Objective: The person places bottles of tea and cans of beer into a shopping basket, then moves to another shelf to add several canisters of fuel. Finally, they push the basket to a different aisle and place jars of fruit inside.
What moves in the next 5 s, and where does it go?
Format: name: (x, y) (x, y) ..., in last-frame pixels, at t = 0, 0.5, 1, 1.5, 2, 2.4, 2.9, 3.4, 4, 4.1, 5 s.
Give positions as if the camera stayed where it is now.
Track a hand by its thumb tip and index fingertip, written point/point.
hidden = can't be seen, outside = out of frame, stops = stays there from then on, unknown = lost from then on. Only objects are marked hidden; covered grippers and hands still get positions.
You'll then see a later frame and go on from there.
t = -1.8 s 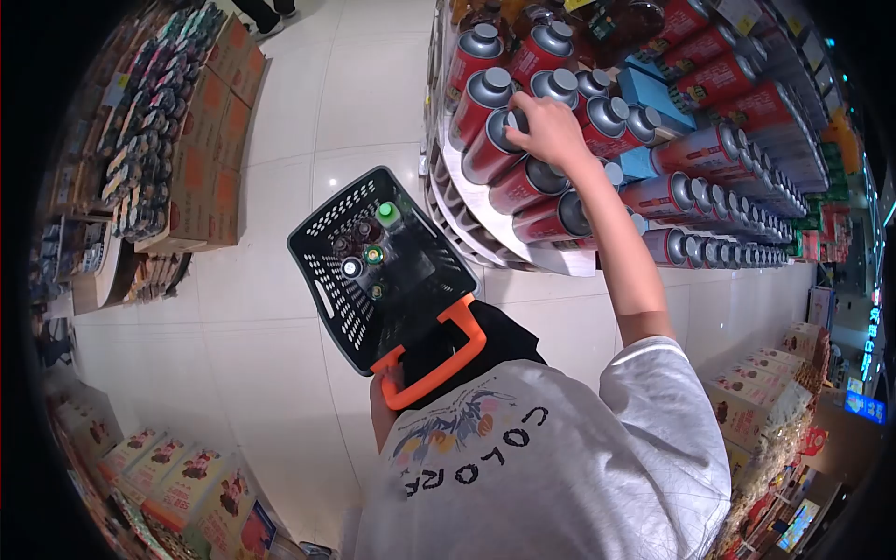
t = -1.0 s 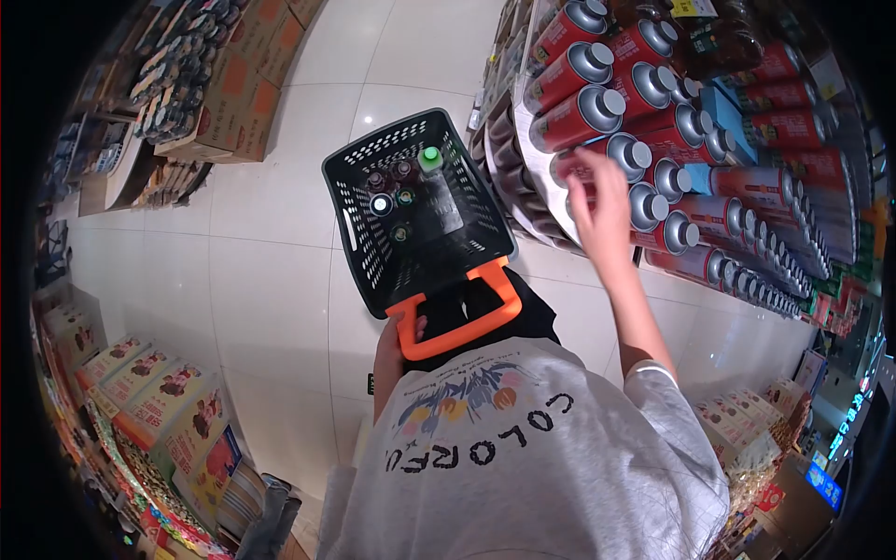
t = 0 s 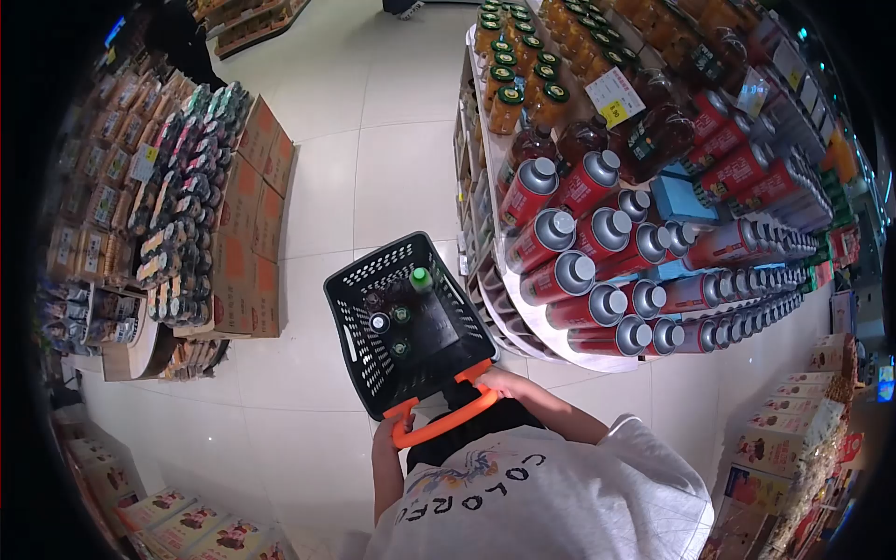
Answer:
black shopping basket with orange handle: (409, 326) (379, 262) (375, 216) (377, 187) (386, 237) stops
green-lidded jar of pale fruit: (400, 347) (400, 347) (400, 347) (400, 347) (378, 286) (381, 294) (401, 302) (417, 304) (424, 294) (424, 292) (439, 187)
green-lidded jar of orange fruit: (400, 314) (400, 314) (400, 314) (400, 314) (400, 314) (400, 314) (400, 314) (390, 243) (391, 253) (389, 246) (348, 129)
right hand: (472, 382)/(471, 380) (428, 324)/(438, 337) (407, 276)/(416, 285) (398, 223)/(418, 232) (398, 267)/(398, 266) (388, 265)/(385, 258) (402, 274)/(404, 273) (407, 271)/(406, 272) (409, 262)/(409, 262) (409, 260)/(409, 260) (426, 162)/(424, 167)

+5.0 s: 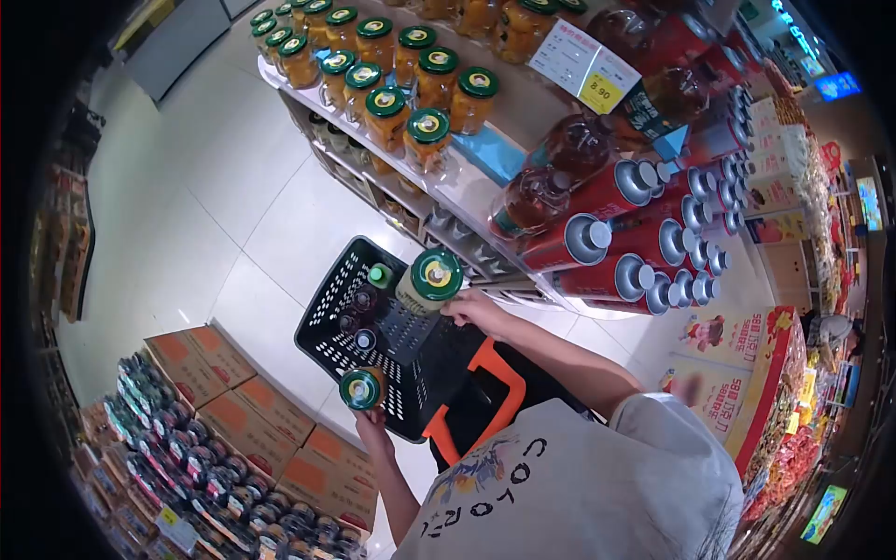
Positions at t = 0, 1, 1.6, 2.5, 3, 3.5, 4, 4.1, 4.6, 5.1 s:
green-lidded jar of pale fruit: (428, 281) (539, 313) (542, 305) (560, 258) (566, 108) (527, 90) (506, 105) (506, 107) (511, 118) (508, 126)
green-lidded jar of orange fruit: (363, 388) (470, 162) (478, 165) (480, 170) stops
left hand: (348, 403)/(370, 409) (443, 162)/(444, 197) (455, 163)/(451, 194) (460, 167)/(459, 194) (451, 176)/(442, 176) (535, 115)/(542, 49) (517, 127)/(511, 73) (519, 130)/(510, 75) (514, 137)/(511, 88) (507, 138)/(509, 98)
right hand: (443, 310)/(447, 315) (573, 339)/(566, 346) (573, 329)/(568, 335) (592, 294)/(584, 297) (589, 148)/(593, 159) (540, 116)/(541, 130) (507, 126)/(508, 132) (505, 129)/(509, 134) stops

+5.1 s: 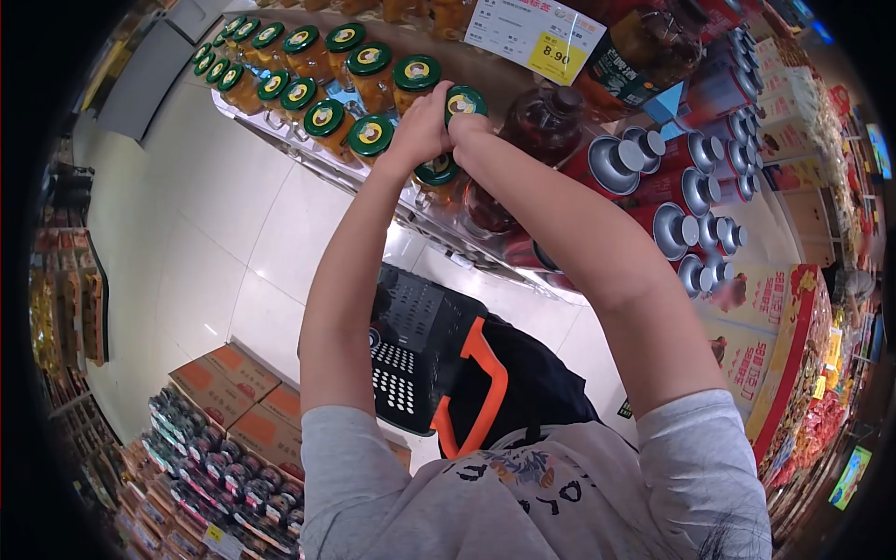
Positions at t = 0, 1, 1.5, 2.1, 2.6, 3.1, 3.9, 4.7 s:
black shopping basket with orange handle: (409, 347) (409, 347) (409, 347) (384, 340) (375, 355) (357, 358) (326, 359) (286, 335)
left hand: (457, 131)/(450, 84) (425, 127)/(422, 78) (342, 331)/(335, 315) (427, 433)/(419, 428) (475, 431)/(462, 435) (449, 428)/(436, 433) (397, 414)/(384, 419) (344, 392)/(332, 396)
right hand: (455, 124)/(465, 126) (445, 110)/(467, 77) (444, 121)/(461, 80) (440, 116)/(461, 73) (457, 406)/(472, 397) (429, 396)/(452, 388) (378, 368)/(399, 368) (325, 343)/(344, 345)

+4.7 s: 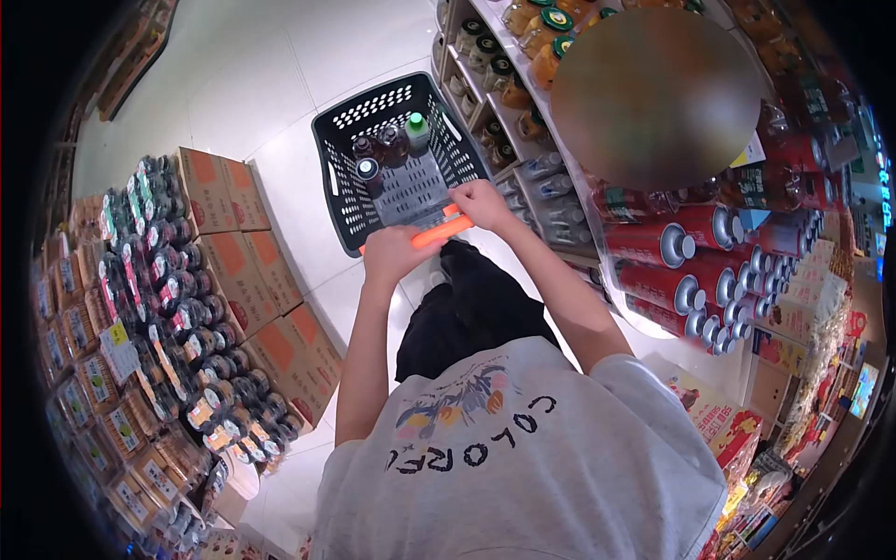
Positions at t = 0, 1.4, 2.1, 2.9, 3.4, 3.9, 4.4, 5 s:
black shopping basket with orange handle: (399, 165) (343, 42) outside outside outside outside outside outside
left hand: (441, 245)/(413, 245) (360, 93)/(347, 95) (332, 26)/(319, 31) outside outside outside outside outside
right hand: (450, 193)/(460, 208) (362, 73)/(382, 84) (339, 11)/(351, 19) outside outside outside outside outside

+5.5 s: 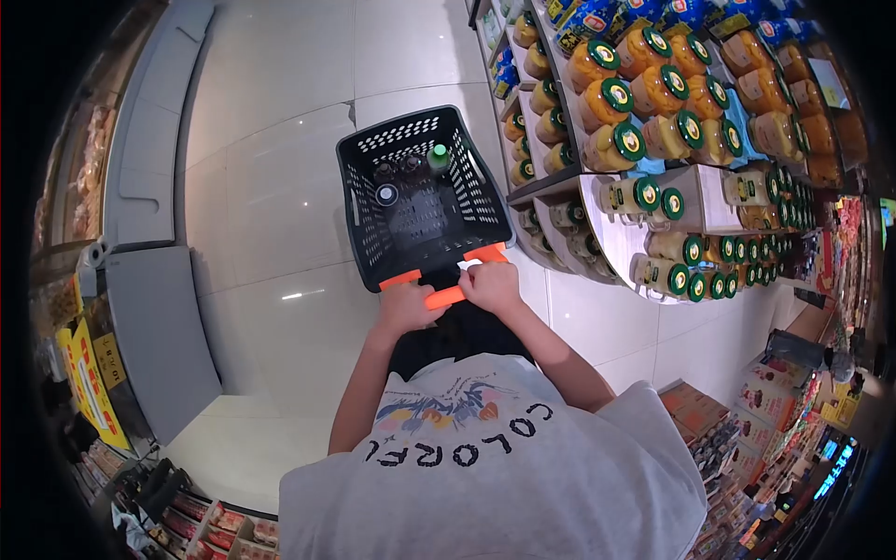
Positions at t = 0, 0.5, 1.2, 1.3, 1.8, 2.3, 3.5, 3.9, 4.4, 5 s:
black shopping basket with orange handle: (424, 199) (415, 138) (397, 131) (392, 128) (383, 60) outside outside outside outside outside
left hand: (445, 309)/(432, 295) (421, 249)/(405, 242) (406, 244)/(394, 234) (400, 238)/(387, 226) (392, 141)/(378, 136) (378, 37)/(362, 39) outside outside outside outside
right hand: (464, 272)/(476, 281) (437, 215)/(452, 226) (430, 205)/(440, 215) (425, 200)/(435, 211) (416, 107)/(425, 114) (397, 15)/(404, 25) outside outside outside outside

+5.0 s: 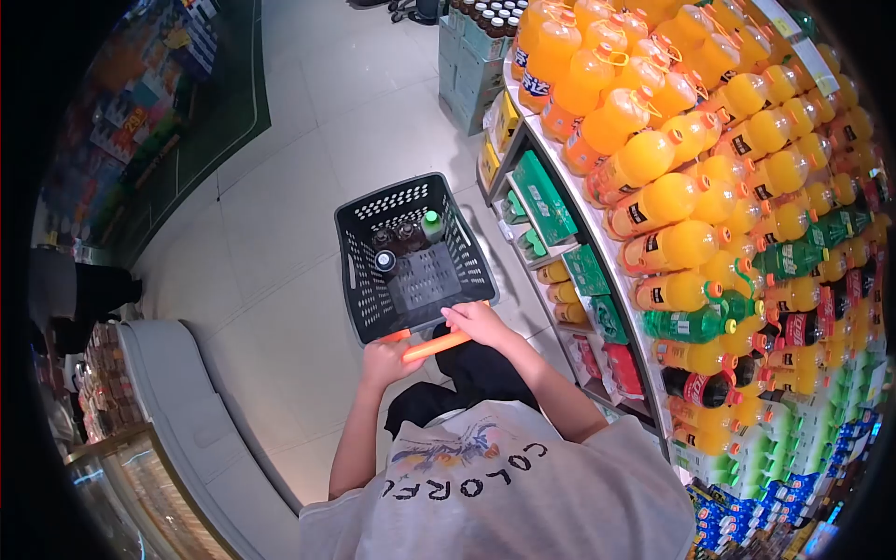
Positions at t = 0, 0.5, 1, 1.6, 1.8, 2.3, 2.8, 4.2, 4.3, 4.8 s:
black shopping basket with orange handle: (414, 259) (380, 150) (362, 76) (366, 23) (371, 11) outside outside outside outside outside
left hand: (426, 357)/(405, 355) (373, 228)/(354, 226) (342, 123)/(327, 122) (326, 53)/(315, 50) (332, 35)/(323, 31) (348, 6)/(345, 3) outside outside outside outside
right hand: (444, 318)/(455, 328) (403, 198)/(411, 214) (376, 107)/(380, 119) (349, 41)/(354, 53) (357, 28)/(360, 38) (371, 6)/(370, 14) outside outside outside outside

